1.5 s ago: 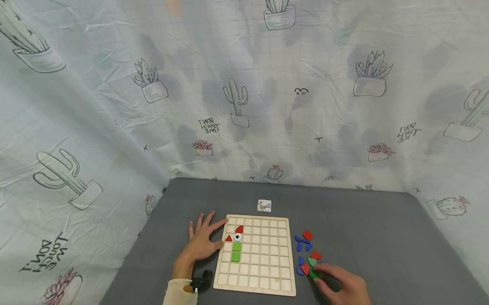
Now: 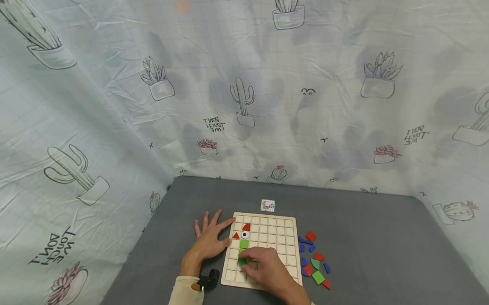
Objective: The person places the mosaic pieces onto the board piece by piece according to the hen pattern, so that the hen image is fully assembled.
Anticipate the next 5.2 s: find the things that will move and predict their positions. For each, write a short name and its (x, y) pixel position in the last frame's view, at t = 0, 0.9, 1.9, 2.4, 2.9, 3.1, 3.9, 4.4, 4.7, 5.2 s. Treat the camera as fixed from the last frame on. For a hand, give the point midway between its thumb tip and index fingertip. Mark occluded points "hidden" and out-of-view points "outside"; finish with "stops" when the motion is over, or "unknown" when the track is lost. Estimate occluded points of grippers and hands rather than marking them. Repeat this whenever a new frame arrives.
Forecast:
light green square tile: (319, 277) (319, 277) (318, 277) (318, 278) (316, 275) (316, 276) (311, 270) (291, 271) (280, 268) (263, 266)
right hand: (237, 266) (236, 269) (303, 274) (316, 282) (312, 278) (313, 279) (310, 275) (291, 273) (278, 270) (260, 268)

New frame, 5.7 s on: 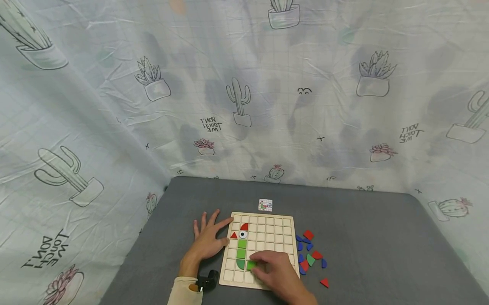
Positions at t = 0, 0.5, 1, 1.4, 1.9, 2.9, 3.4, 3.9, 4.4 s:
green quarter-circle tile: (310, 259) (310, 259) (310, 259) (310, 259) (310, 259) (308, 257) (307, 255) (296, 259) (268, 269)
red quarter-circle tile: (317, 255) (317, 255) (317, 255) (317, 255) (317, 255) (316, 249) stops
right hand: (248, 269) (246, 268) (249, 269) (279, 273) (316, 279) (307, 263) (306, 258) (295, 261) (265, 272)

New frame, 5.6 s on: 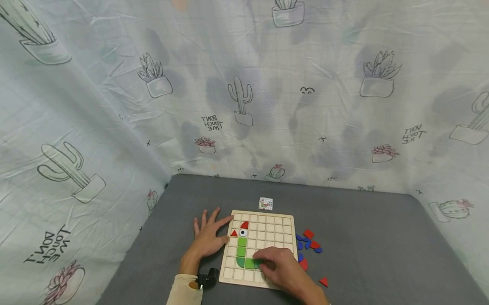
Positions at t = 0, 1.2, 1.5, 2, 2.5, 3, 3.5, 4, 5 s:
red quarter-circle tile: (315, 245) (315, 245) (315, 245) (315, 245) (315, 245) (315, 245) (315, 246) (318, 247) (261, 252)
right hand: (253, 266) (256, 265) (269, 259) (312, 263) (320, 257) (312, 246) (310, 245) (315, 248) (260, 255)

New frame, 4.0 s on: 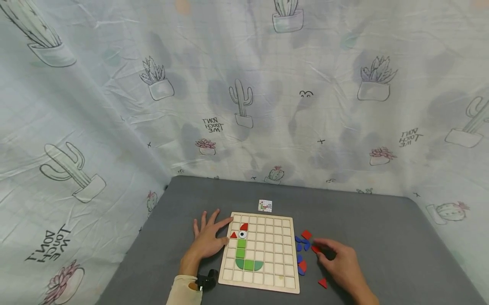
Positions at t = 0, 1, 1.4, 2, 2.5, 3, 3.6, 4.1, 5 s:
red quarter-circle tile: (316, 248) (260, 253) (252, 253) stops
red quarter-circle tile: (303, 265) (303, 265) (303, 265) (303, 265) (303, 265) (303, 265) hidden hidden (312, 276)
right hand: (314, 249) (259, 256) (248, 256) (247, 255) (247, 255) (253, 254) (280, 259) (299, 270) (311, 277)

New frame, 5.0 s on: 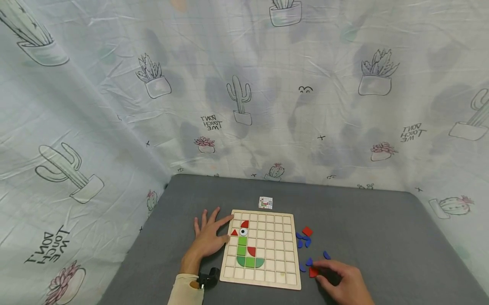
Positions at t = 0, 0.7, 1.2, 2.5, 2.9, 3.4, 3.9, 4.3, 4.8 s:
red quarter-circle tile: (313, 272) (312, 268) (302, 264) (269, 253) stops
right hand: (312, 273) (307, 274) (296, 268) (262, 257) (263, 257) (263, 257) (262, 257) (275, 245) (303, 236)

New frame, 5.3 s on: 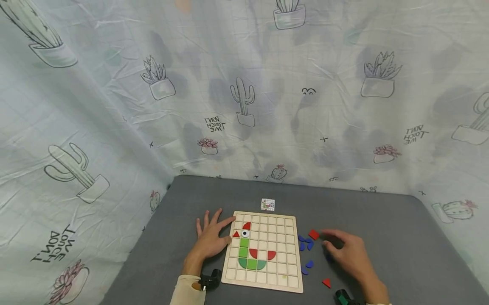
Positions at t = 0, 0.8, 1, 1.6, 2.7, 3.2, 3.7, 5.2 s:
red square tile: (314, 235) (314, 234) (313, 234) (323, 243) (307, 256) (287, 254) (273, 254) (262, 254)
right hand: (321, 240) (313, 236) (313, 235) (324, 244) (308, 259) (287, 256) (272, 258) (274, 259)

